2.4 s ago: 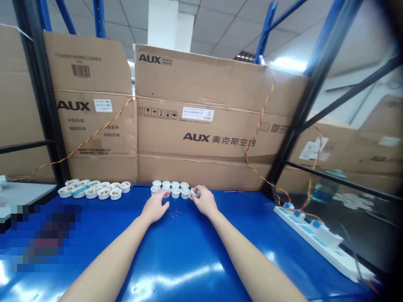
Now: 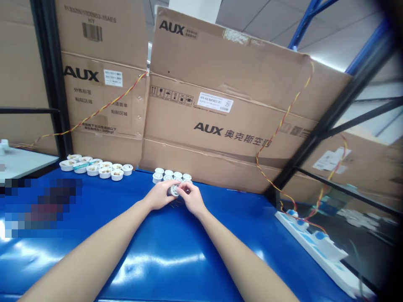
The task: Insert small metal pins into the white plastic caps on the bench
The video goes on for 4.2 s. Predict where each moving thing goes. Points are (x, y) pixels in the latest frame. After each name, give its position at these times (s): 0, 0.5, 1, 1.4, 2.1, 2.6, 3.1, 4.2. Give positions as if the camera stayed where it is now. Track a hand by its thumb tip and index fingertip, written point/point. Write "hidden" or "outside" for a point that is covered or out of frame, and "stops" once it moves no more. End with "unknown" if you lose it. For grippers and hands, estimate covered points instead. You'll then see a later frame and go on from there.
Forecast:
white plastic cap: (174, 190) (178, 188) (200, 190) (211, 192) stops
white plastic cap: (157, 178) (157, 178) (158, 179) (160, 182) (167, 189) (166, 187) (166, 185) (177, 190)
left hand: (177, 196)/(183, 184) (177, 195)/(183, 180) (159, 183)/(160, 173) (162, 186)/(161, 180) (175, 193)/(178, 188) (181, 192)/(181, 193) (169, 191)/(168, 180) (176, 195)/(182, 185)
right hand: (177, 189)/(179, 191) (177, 189)/(179, 183) (196, 192)/(200, 187) (187, 197)/(187, 195) (181, 197)/(180, 200) (180, 190)/(181, 195) (184, 187)/(183, 191) (180, 188)/(182, 190)

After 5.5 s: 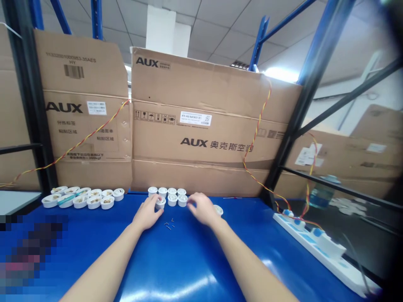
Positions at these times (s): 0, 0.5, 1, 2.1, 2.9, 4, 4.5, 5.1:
white plastic cap: (161, 203) (162, 204) hidden (163, 203) (171, 209) (195, 203) (200, 205) (200, 205)
left hand: (161, 209)/(162, 200) (163, 210)/(165, 202) (173, 214)/(175, 214) (163, 209)/(163, 202) (168, 215)/(174, 201) (174, 220)/(180, 216) (162, 209)/(171, 208) (161, 209)/(168, 199)
right hand: (189, 206)/(188, 206) (174, 218)/(172, 220) (174, 210)/(173, 215) (174, 212)/(172, 216) (175, 208)/(174, 211) (191, 202)/(194, 198) (180, 212)/(176, 209) (172, 219)/(171, 220)

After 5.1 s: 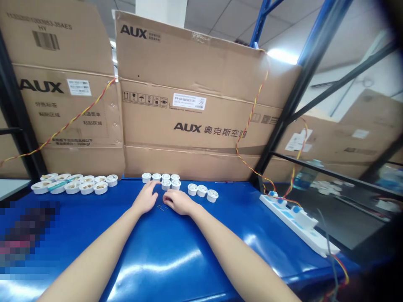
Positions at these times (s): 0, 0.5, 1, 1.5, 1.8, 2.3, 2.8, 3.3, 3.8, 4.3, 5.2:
white plastic cap: (166, 185) (163, 187) (162, 190) (164, 192) (165, 192) (166, 190) (166, 188) (187, 188) (191, 189) stops
white plastic cap: (176, 185) (176, 185) (176, 185) (176, 185) (176, 185) (176, 185) (176, 185) (176, 185) (159, 191) (155, 192) (155, 192)
left hand: (154, 194)/(161, 184) (156, 194)/(162, 182) (163, 195)/(163, 187) (161, 197)/(170, 187) (163, 196)/(170, 187) (167, 194)/(169, 185) (166, 195)/(167, 182) (162, 192)/(162, 182) (156, 195)/(162, 185) (156, 197)/(163, 189) (158, 197)/(163, 189)
right hand: (165, 201)/(164, 203) (166, 193)/(163, 195) (170, 188)/(169, 192) (169, 190)/(169, 193) (169, 189)/(169, 194) (167, 188)/(173, 189) (163, 194)/(166, 182) (182, 190)/(185, 185) (168, 199)/(162, 188) (168, 209)/(163, 207) (168, 208)/(164, 209)

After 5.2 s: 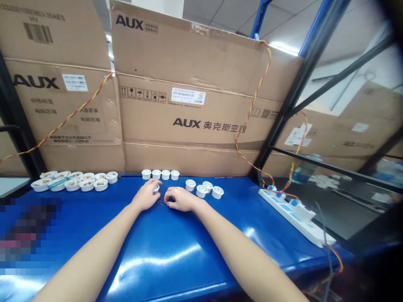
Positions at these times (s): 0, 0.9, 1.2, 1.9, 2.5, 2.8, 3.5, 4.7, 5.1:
white plastic cap: (156, 188) hidden hidden hidden (153, 186) (164, 189) (165, 187) hidden (191, 184)
white plastic cap: (174, 174) (174, 174) (174, 174) (174, 174) (174, 174) (174, 174) (174, 174) (173, 181) (156, 185)
left hand: (158, 193)/(163, 185) (164, 191)/(167, 191) (165, 191)/(167, 191) (166, 190)/(166, 192) (157, 191)/(158, 180) (163, 192)/(168, 181) (165, 190)/(168, 177) (156, 190)/(160, 181) (155, 191)/(162, 184)
right hand: (169, 204)/(165, 205) (172, 197)/(171, 198) (170, 192)/(169, 195) (167, 189)/(167, 192) (171, 186)/(170, 189) (167, 186)/(167, 187) (162, 192)/(165, 179) (172, 188)/(170, 177) (168, 205)/(163, 205)

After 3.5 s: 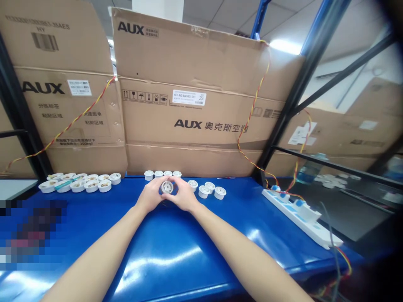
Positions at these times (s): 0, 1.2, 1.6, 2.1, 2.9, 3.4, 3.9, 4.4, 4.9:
white plastic cap: (167, 188) hidden (195, 184) stops
white plastic cap: (177, 174) (175, 182) (159, 186) (158, 187) hidden hidden (157, 187) (167, 191) (167, 190)
left hand: (167, 191)/(170, 178) (158, 190)/(162, 181) (158, 192)/(164, 185) (158, 192)/(164, 185) (169, 195)/(173, 193) (169, 190)/(168, 192) (161, 192)/(159, 184) (166, 196)/(171, 185) (169, 195)/(171, 183)
right hand: (164, 193)/(167, 180) (174, 189)/(173, 178) (171, 206)/(166, 205) (169, 206)/(166, 207) (170, 192)/(168, 196) (169, 188)/(169, 192) (171, 185)/(172, 191) (169, 189)/(170, 189) (169, 188)/(171, 188)

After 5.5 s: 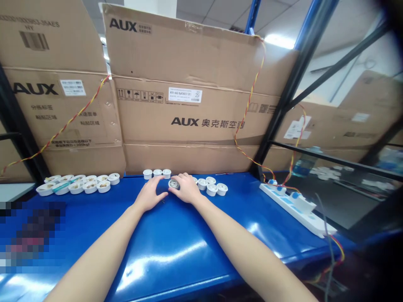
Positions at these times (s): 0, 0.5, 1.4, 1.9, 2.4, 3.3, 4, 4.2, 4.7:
white plastic cap: (174, 185) (179, 184) (188, 182) stops
white plastic cap: (166, 173) (166, 173) (157, 187) stops
left hand: (166, 192)/(166, 177) (157, 190)/(161, 181) (158, 191)/(163, 182) (158, 192)/(162, 182) (158, 191)/(162, 182) (158, 192)/(163, 183) (168, 189)/(168, 190) (168, 189)/(166, 192) (160, 190)/(159, 182)
right hand: (169, 189)/(171, 180) (180, 183)/(179, 174) (166, 201)/(162, 200) (169, 200)/(166, 199) (170, 199)/(167, 198) (173, 198)/(170, 198) (167, 189)/(167, 192) (167, 188)/(167, 191) (170, 185)/(170, 188)

